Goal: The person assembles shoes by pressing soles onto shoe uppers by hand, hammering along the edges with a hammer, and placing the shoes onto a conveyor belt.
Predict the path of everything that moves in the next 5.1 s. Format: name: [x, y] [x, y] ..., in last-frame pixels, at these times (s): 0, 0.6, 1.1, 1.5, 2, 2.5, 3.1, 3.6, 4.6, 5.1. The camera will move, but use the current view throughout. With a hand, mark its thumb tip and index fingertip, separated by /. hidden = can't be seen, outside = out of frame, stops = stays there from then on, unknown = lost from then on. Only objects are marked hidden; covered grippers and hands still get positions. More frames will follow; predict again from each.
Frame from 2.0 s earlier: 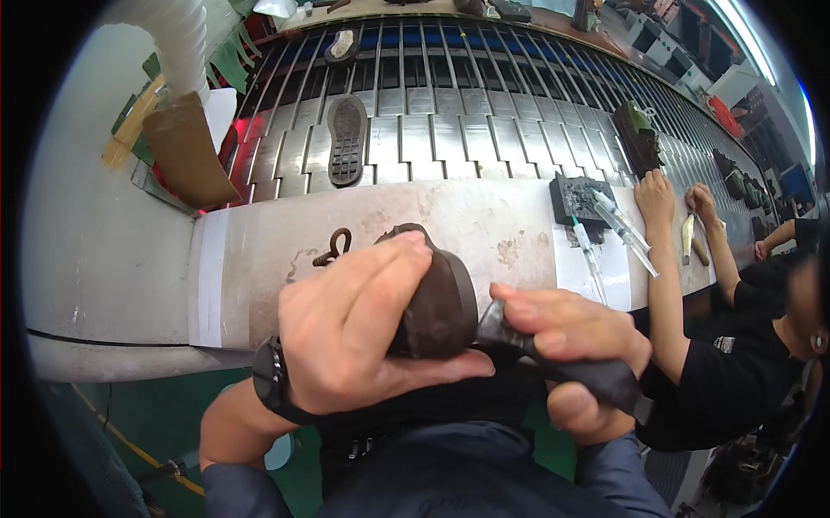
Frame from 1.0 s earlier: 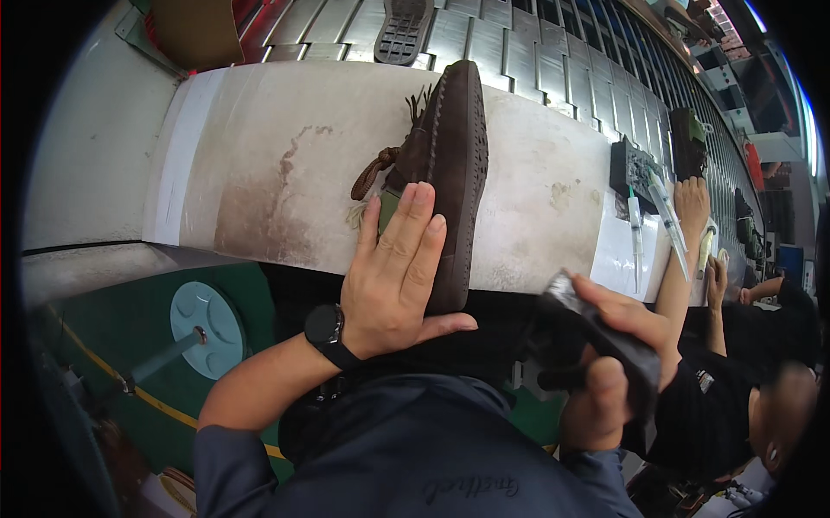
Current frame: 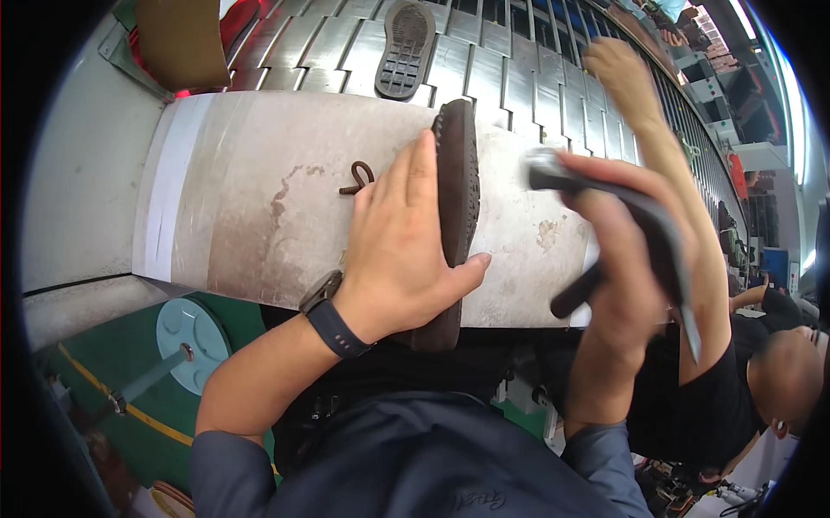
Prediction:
brown moccasin shoe with green last: [451, 220] [443, 295] [429, 301] [411, 341] [393, 346] [380, 289] [395, 377] [346, 369] [332, 373] [337, 354]
cobbler's hammer: [629, 227] [535, 332] [554, 270] [566, 369] [494, 385] [497, 223] stops
left hand: [475, 253]/[422, 127] [438, 336]/[438, 224] [432, 325]/[423, 215] [415, 383]/[383, 285] [410, 368]/[370, 270] [381, 360]/[378, 199] [385, 496]/[381, 339] [200, 214]/[309, 201] [298, 417]/[342, 324] [328, 413]/[350, 305]
right hand: [586, 185]/[582, 156] [515, 337]/[503, 305] [514, 266]/[515, 233] [539, 381]/[547, 335] [451, 381]/[449, 345] [487, 295]/[510, 191] [408, 411]/[452, 265] [411, 434]/[333, 380] [358, 400]/[400, 353] [379, 389]/[399, 346]

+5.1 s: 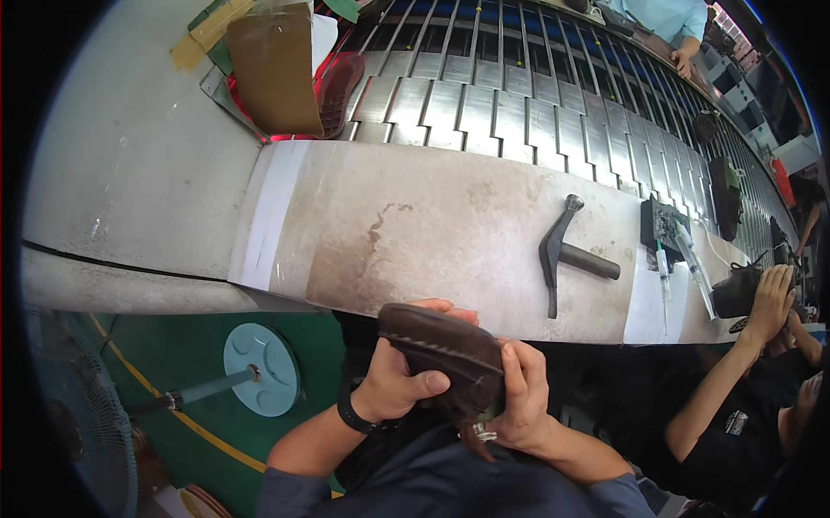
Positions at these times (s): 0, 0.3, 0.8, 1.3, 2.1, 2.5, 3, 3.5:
brown moccasin shoe with green last: [445, 356] [432, 368] [517, 167] [554, 109] [561, 108] stops
dark brown rubber sole: [337, 93] [337, 93] [337, 93] [337, 93] [345, 88] [511, 104] [504, 125] [496, 128]
left hand: [444, 394]/[458, 315] [427, 397]/[437, 326] [419, 274]/[404, 267] [432, 278]/[420, 275] [360, 109]/[331, 89] [458, 116]/[473, 111] [359, 23]/[355, 28] [360, 12]/[357, 19]
right hand: [474, 393]/[502, 343] [474, 402]/[485, 353] [534, 209]/[537, 165] [549, 113]/[569, 98] [479, 151]/[478, 147] [511, 123]/[498, 128] [499, 152]/[487, 155] [483, 156]/[475, 165]

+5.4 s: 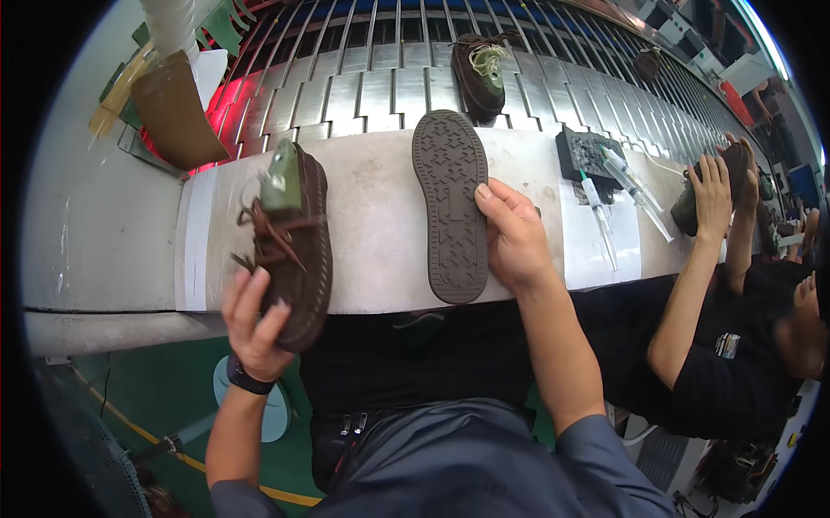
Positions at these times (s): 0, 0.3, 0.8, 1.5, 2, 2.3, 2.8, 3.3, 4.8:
dark brown rubber sole: [451, 207] [477, 203] [411, 302] [343, 268] [342, 265] [332, 262] [331, 273] [383, 183] [328, 182]
brown moccasin upper with green last: [292, 243] [211, 260] [261, 250] [246, 223] [252, 217] [250, 212] [234, 270] [291, 217] [256, 234]
left hand: [296, 305]/[282, 293] [181, 153]/[242, 133] [291, 155]/[321, 95] [321, 367]/[339, 149] [333, 358]/[338, 149] [325, 358]/[330, 148] [248, 182]/[327, 153] [276, 63]/[355, 60] [246, 120]/[304, 50]
right hand: [483, 184]/[454, 177] [507, 185]/[469, 175] [418, 337]/[394, 299] [383, 312]/[364, 283] [379, 314]/[359, 276] [374, 316]/[354, 276] [364, 310]/[349, 276] [429, 165]/[384, 169] [365, 169]/[344, 161]

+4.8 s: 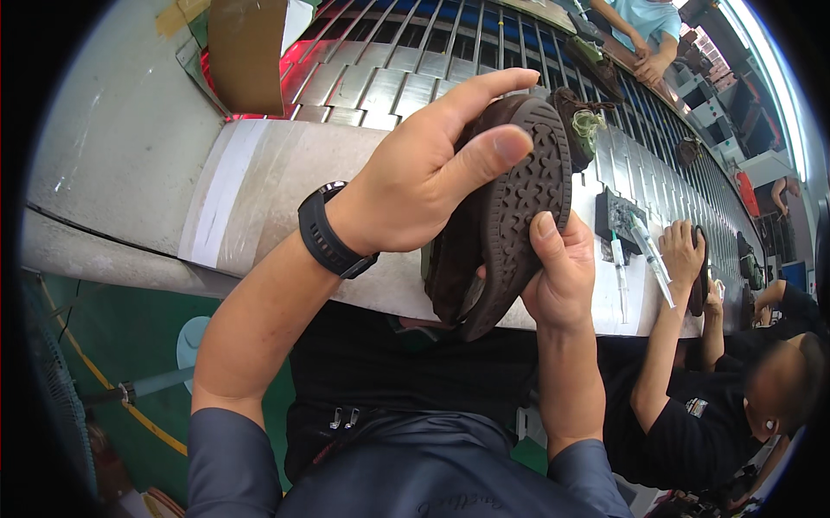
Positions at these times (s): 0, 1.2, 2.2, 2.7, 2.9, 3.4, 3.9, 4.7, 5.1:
dark brown rubber sole: [521, 214] [343, 328] [299, 300] [343, 292] [339, 296] [345, 293] [375, 297] [300, 249] [289, 224]
brown moccasin upper with green last: [456, 240] [365, 286] [322, 262] [374, 245] [363, 250] [371, 245] [374, 258] [222, 203] [257, 187]
left hand: [524, 140]/[532, 84] [272, 246]/[330, 240] [305, 258]/[271, 228] [296, 293]/[301, 260] [319, 315]/[317, 254] [328, 286]/[322, 263] [436, 220]/[418, 155] [219, 270]/[252, 90] [306, 319]/[262, 95]
right hand: [546, 213]/[507, 190] [359, 354]/[384, 347] [334, 328]/[355, 332] [370, 302]/[394, 292] [385, 295]/[398, 280] [381, 295]/[395, 284] [477, 302]/[486, 281] [275, 307]/[328, 257] [295, 296]/[274, 229]

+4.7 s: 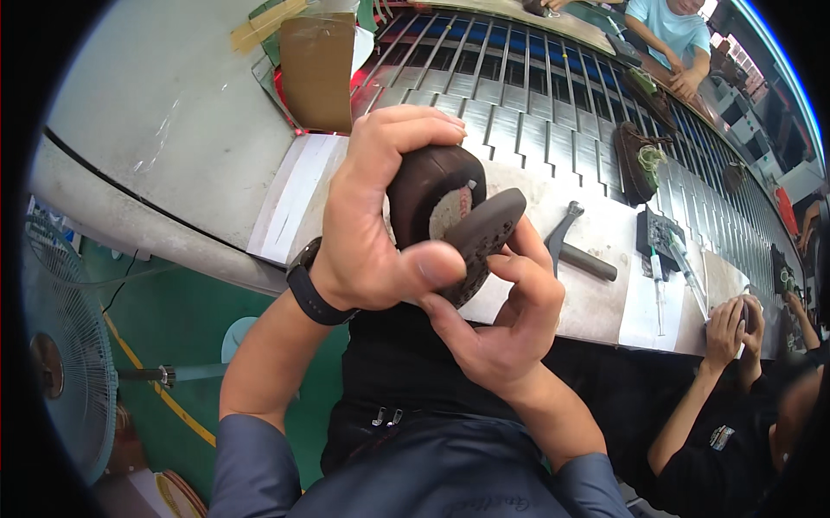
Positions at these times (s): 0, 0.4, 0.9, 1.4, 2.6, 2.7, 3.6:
dark brown rubber sole: [482, 243] [465, 225] [459, 238] [453, 239] [436, 200] [433, 202] [419, 199]
brown moccasin upper with green last: [434, 201] [437, 193] [435, 201] [428, 206] [401, 222] [398, 224] [389, 227]
left hand: [455, 248]/[441, 116] [484, 295]/[455, 124] [492, 297]/[467, 141] [477, 292]/[454, 142] [408, 72]/[425, 111] [399, 71]/[423, 110] [374, 71]/[387, 126]
right hand: [422, 294]/[496, 252] [435, 287]/[455, 227] [427, 292]/[448, 239] [420, 294]/[440, 240] [424, 147]/[446, 131] [423, 152]/[446, 134] [412, 177]/[425, 121]

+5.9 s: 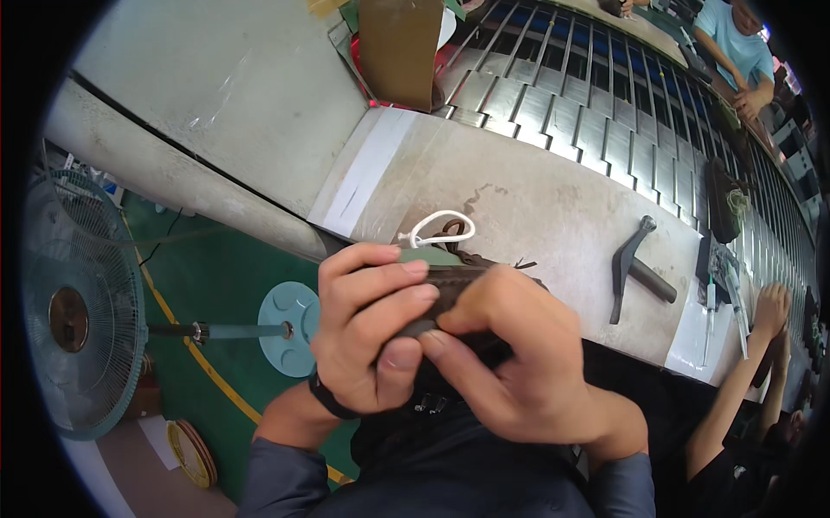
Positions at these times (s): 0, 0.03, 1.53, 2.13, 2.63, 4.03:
dark brown rubber sole: [434, 330] [429, 327] [543, 300] [549, 295] [586, 275] [586, 277]
brown moccasin upper with green last: [451, 285] [445, 282] [550, 263] [555, 256] [563, 256] [570, 252]
left hand: [427, 340]/[428, 281] [411, 332]/[415, 277] [518, 287]/[530, 245] [543, 289]/[536, 252] [550, 307]/[534, 245] [552, 302]/[570, 215]
right hand: [438, 342]/[452, 321] [430, 338]/[444, 313] [586, 287]/[601, 269] [582, 280]/[598, 266] [628, 222]/[636, 191] [616, 225]/[613, 183]

